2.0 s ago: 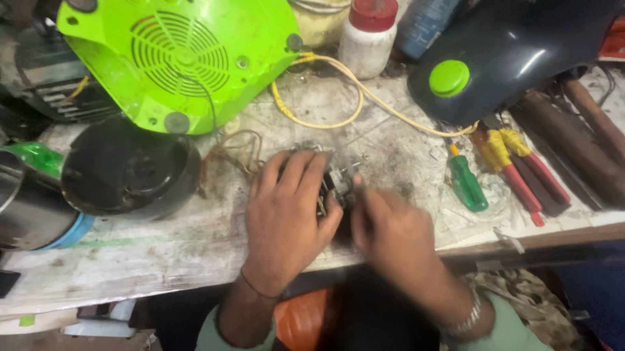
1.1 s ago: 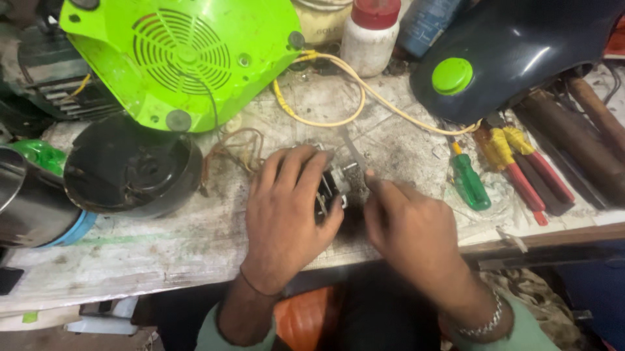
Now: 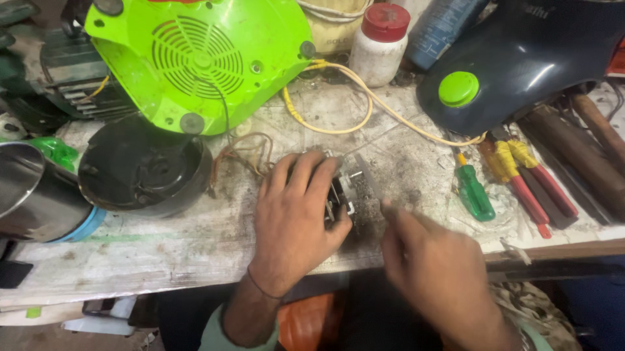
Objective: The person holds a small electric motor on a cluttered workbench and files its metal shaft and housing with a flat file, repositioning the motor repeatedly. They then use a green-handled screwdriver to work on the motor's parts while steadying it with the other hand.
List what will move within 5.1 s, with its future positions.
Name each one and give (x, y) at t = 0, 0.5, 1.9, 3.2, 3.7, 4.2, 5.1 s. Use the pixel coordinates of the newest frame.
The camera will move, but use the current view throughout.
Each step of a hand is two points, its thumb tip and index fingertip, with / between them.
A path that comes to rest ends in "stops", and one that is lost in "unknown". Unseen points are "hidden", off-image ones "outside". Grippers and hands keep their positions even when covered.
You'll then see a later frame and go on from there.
flat file with black handle: (379, 195) (391, 171) (365, 178) (369, 179) (369, 181) (366, 171) (374, 177)
right hand: (386, 225)/(382, 196) (397, 214)/(402, 184) (376, 199)/(384, 197) (381, 227)/(374, 185) (380, 226)/(373, 188) (378, 213)/(370, 179) (380, 219)/(378, 183)

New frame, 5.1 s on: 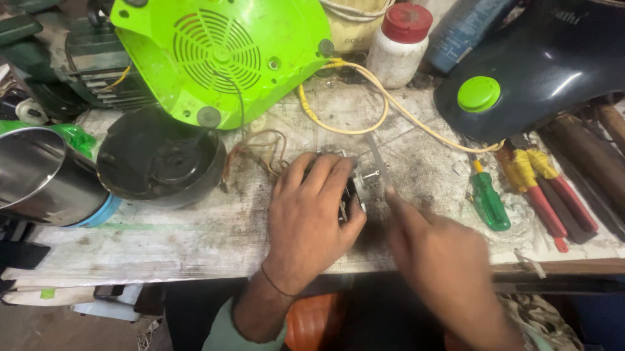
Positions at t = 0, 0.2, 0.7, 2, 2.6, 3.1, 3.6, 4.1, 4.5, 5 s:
flat file with black handle: (386, 179) (385, 173) (400, 163) (383, 175) (381, 171) (379, 169) (382, 177) (388, 190) (382, 175) (390, 192)
right hand: (390, 222)/(390, 186) (391, 219)/(390, 186) (403, 203)/(405, 174) (389, 210)/(390, 189) (389, 211)/(389, 191) (388, 212)/(389, 192) (389, 214)/(389, 192) (388, 223)/(389, 201) (387, 212)/(388, 189) (393, 227)/(395, 206)

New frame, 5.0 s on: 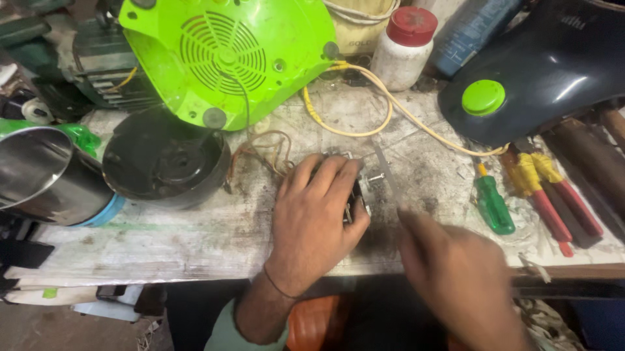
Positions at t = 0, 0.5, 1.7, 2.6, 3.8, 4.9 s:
flat file with black handle: (394, 195) (407, 179) stops
left hand: (359, 204)/(356, 160) (362, 204)/(357, 161) (360, 202)/(354, 159) (358, 206)/(354, 159) (358, 215)/(351, 145) (367, 228)/(346, 140)
right hand: (396, 229)/(399, 209) (411, 206)/(414, 191) (335, 318)/(351, 298) outside/(342, 322) (384, 168)/(387, 178) (421, 195)/(435, 197)

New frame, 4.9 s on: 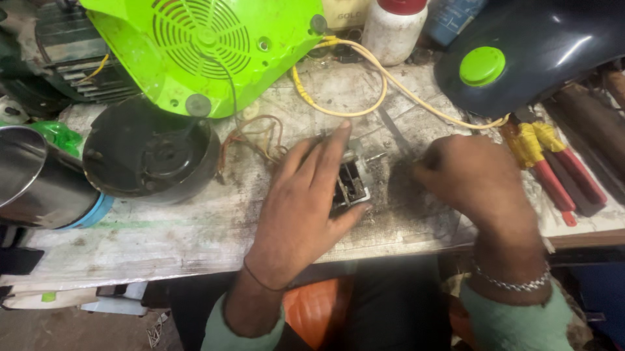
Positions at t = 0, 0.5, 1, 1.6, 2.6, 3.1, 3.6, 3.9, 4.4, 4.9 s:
flat file with black handle: (407, 153) (451, 175) (408, 194) (392, 198) (368, 188) (371, 185) (375, 185) (405, 212) (433, 129) (453, 136)
left hand: (366, 211)/(340, 121) (374, 207)/(340, 120) (379, 208)/(338, 118) (376, 209)/(339, 121) (379, 200)/(336, 120) (377, 206)/(337, 121) (378, 206)/(337, 121) (376, 210)/(340, 122) (358, 218)/(344, 123) (353, 222)/(351, 128)
right hand: (419, 174)/(434, 174) (471, 170)/(469, 162) (440, 237)/(448, 216) (420, 238)/(407, 211) (374, 232)/(380, 196) (383, 228)/(393, 206) (396, 233)/(398, 209) (436, 260)/(433, 226) (471, 123)/(480, 112) (492, 124)/(510, 116)

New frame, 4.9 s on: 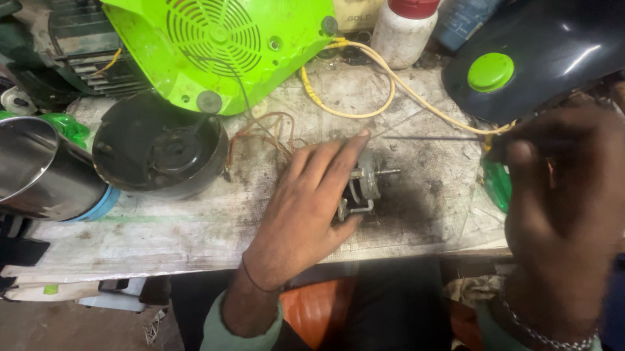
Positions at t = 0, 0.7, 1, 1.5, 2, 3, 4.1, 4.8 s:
small electric motor: (345, 180) (344, 179) (345, 179) (344, 179) (343, 177) (343, 177) (351, 166) (352, 165)
flat file with black handle: (464, 139) (446, 146) (443, 146) (466, 135) (444, 141) (463, 148) (425, 196) (398, 203)
left hand: (358, 223)/(360, 129) (361, 223)/(351, 124) (362, 223)/(349, 125) (361, 223)/(347, 125) (362, 222)/(348, 126) (363, 220)/(345, 121) (375, 200)/(360, 134) (372, 200)/(360, 133)
right hand: (502, 129)/(521, 121) (489, 137)/(504, 137) (486, 148)/(498, 142) (506, 141)/(529, 132) (487, 139)/(502, 132) (506, 163)/(503, 153) (462, 244)/(465, 216) (411, 253)/(406, 215)

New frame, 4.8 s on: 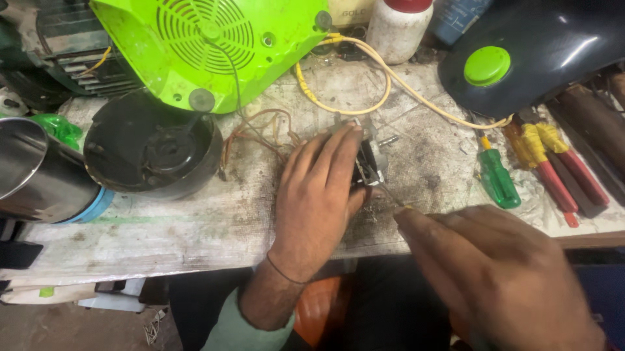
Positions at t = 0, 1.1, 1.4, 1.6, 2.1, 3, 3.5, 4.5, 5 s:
flat file with black handle: (394, 200) (386, 191) (384, 187) (380, 189) (384, 199) (419, 217) (414, 220) (382, 184) (387, 183)
right hand: (408, 249)/(403, 211) (398, 232)/(395, 208) (406, 236)/(396, 209) (399, 237)/(392, 213) (393, 243)/(395, 224) (443, 268)/(429, 227) (441, 282)/(431, 241) (391, 228)/(404, 207) (396, 227)/(407, 201)

